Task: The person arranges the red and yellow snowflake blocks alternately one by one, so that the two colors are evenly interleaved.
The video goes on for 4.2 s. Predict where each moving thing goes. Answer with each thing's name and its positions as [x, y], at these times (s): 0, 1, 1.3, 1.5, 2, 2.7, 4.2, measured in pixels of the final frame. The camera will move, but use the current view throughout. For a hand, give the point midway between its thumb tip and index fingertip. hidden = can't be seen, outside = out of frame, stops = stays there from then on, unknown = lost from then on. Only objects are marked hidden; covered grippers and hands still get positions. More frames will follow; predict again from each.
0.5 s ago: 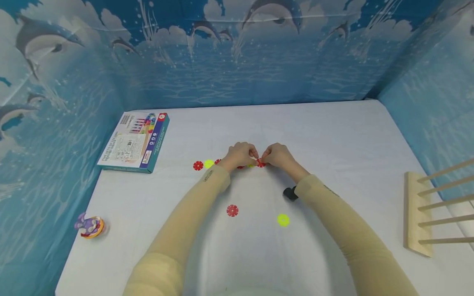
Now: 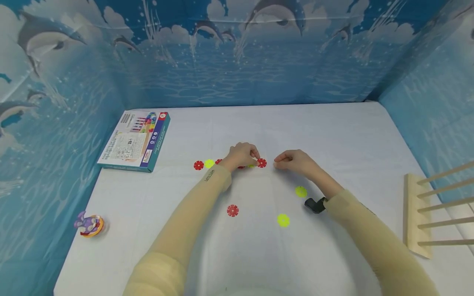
yellow snowflake block: [301, 192] [301, 191] [301, 191] [301, 192] [289, 179] [274, 160] [272, 163]
right hand: [283, 164] [306, 192] [306, 193] [307, 193] [295, 178] [281, 159] [280, 161]

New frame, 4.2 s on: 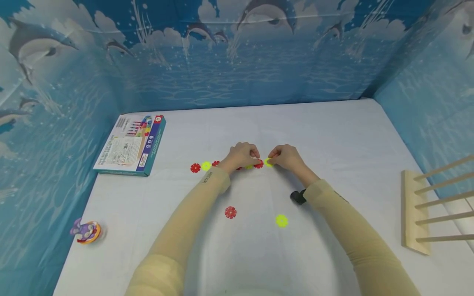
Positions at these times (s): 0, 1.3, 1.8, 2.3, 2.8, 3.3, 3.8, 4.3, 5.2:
red snowflake block: [230, 212] [230, 212] [230, 212] [230, 213] [229, 214] [255, 196] [281, 164] stops
right hand: [277, 160] [279, 163] [250, 202] [238, 213] [238, 215] [263, 195] [290, 163] stops

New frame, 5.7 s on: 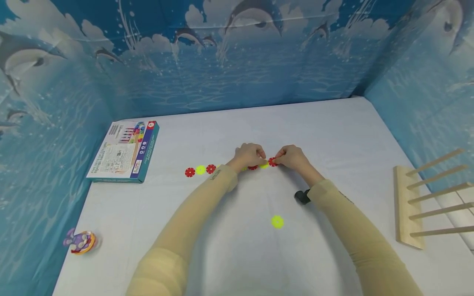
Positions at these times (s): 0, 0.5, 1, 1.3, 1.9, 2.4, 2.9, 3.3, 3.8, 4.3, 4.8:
yellow snowflake block: [278, 222] [278, 222] [278, 222] [278, 222] [278, 222] [277, 221] [278, 211] [287, 168] [286, 160] stops
right hand: [283, 161] [283, 161] [285, 163] [287, 176] [283, 216] [283, 222] [286, 208] [295, 167] [295, 158] stops

